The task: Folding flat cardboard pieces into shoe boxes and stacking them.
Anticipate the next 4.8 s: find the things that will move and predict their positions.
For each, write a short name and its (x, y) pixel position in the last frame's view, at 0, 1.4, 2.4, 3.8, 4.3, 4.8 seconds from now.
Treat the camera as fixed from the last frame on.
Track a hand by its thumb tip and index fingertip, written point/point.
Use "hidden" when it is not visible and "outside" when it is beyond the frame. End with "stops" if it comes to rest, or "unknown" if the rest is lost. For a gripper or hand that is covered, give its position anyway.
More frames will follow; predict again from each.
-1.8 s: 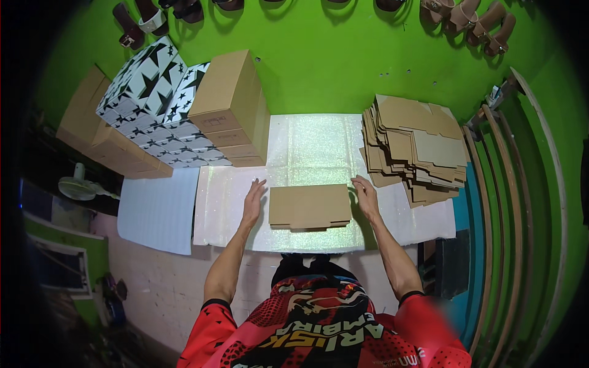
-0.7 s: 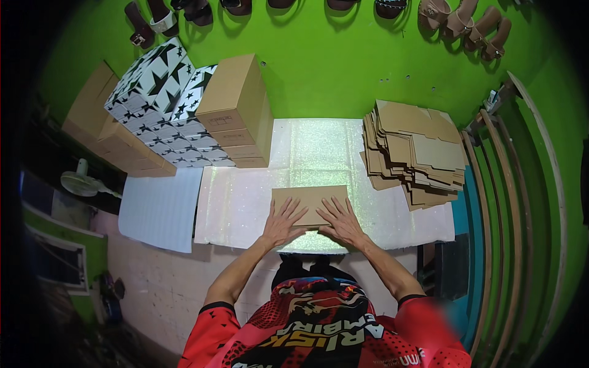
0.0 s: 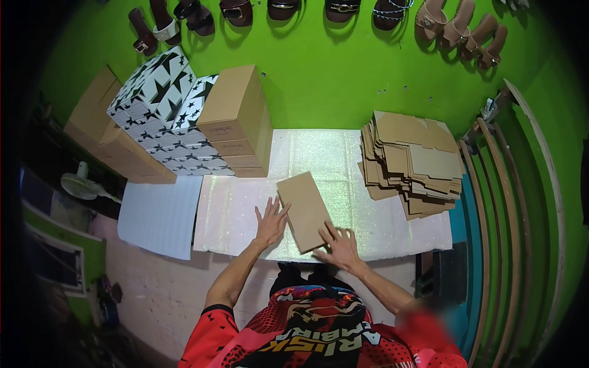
brown cardboard shoe box: (305, 212) (226, 82) stops
left hand: (288, 219)/(292, 204) (212, 124)/(209, 100) (211, 122)/(197, 85) (254, 200)/(267, 181) (326, 194)/(331, 166) (378, 148)/(361, 135)
right hand: (316, 252)/(321, 228) (228, 121)/(222, 101) (228, 108)/(224, 87) (313, 199)/(331, 183) (391, 164)/(403, 154) (407, 138)/(415, 129)

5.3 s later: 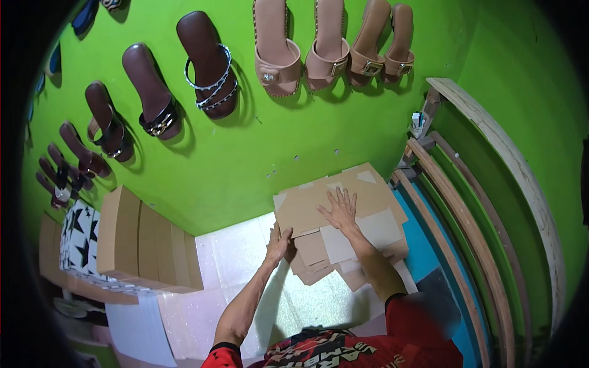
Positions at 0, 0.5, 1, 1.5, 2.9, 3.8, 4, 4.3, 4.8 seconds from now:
foldable brown cardboard box blank: (339, 212) (282, 276) (256, 316) (258, 319) (245, 330) (239, 349) (242, 353) (236, 334) (245, 328)
left hand: (291, 229)/(274, 223) (243, 293)/(235, 285) (240, 337)/(228, 326) (274, 345)/(271, 330) (211, 331)/(212, 322) (203, 341)/(205, 336) (205, 345)/(207, 344) (208, 331)/(212, 326) (208, 319)/(214, 318)
right hand: (317, 208)/(329, 190) (267, 281)/(277, 258) (263, 320)/(258, 304) (281, 318)/(289, 308) (273, 339)/(275, 333) (236, 325)/(259, 324) (237, 326)/(262, 328) (228, 316)/(238, 307) (256, 311)/(261, 288)

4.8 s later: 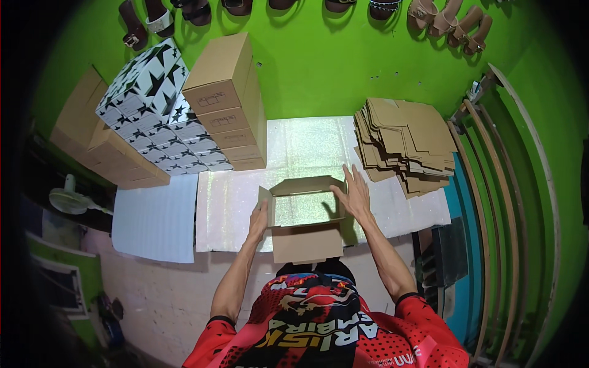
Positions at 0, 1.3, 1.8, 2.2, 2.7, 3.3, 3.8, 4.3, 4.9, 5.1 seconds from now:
left hand: (262, 200)/(263, 205) (271, 213)/(273, 195) (300, 235)/(289, 231) (299, 207)/(295, 185) (289, 198)/(287, 187) (286, 202)/(284, 189) (250, 211)/(233, 201) (269, 253)/(261, 234) (283, 242)/(266, 223) (282, 227)/(268, 210)
right hand: (331, 187)/(344, 164) (311, 242)/(312, 224) (312, 242)/(313, 226) (305, 207)/(313, 183) (317, 210)/(323, 187) (323, 246)/(317, 217) (375, 220)/(380, 208) (362, 247)/(368, 229) (341, 241)/(346, 220) (334, 229)/(343, 205)

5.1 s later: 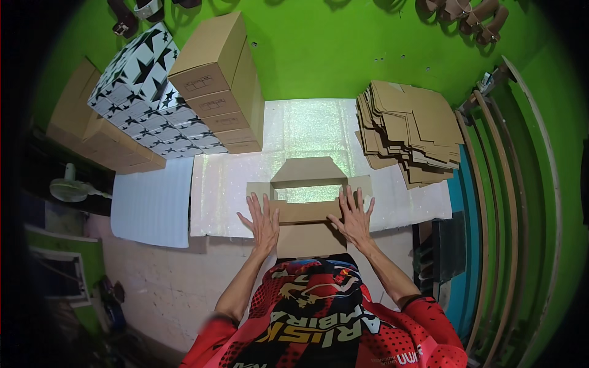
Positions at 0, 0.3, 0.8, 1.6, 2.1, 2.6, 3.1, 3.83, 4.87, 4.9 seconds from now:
left hand: (277, 212)/(263, 194) (305, 227)/(301, 205) (306, 221)/(297, 198) (311, 223)/(302, 199) (313, 223)/(305, 198) unknown
right hand: (331, 217)/(341, 193) (311, 225)/(312, 204) (311, 223)/(306, 206) (344, 221)/(363, 202) (331, 221)/(343, 195) (330, 208)/(343, 183) (330, 207)/(343, 182) (324, 215)/(338, 187) stops

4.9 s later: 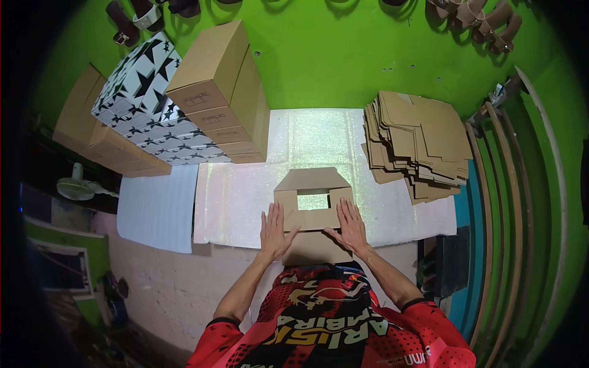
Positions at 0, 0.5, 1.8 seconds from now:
left hand: (299, 228)/(280, 204) (285, 203)/(276, 186) (284, 200)/(278, 190)
right hand: (325, 229)/(341, 202) (348, 194)/(355, 179) (342, 194)/(346, 187)

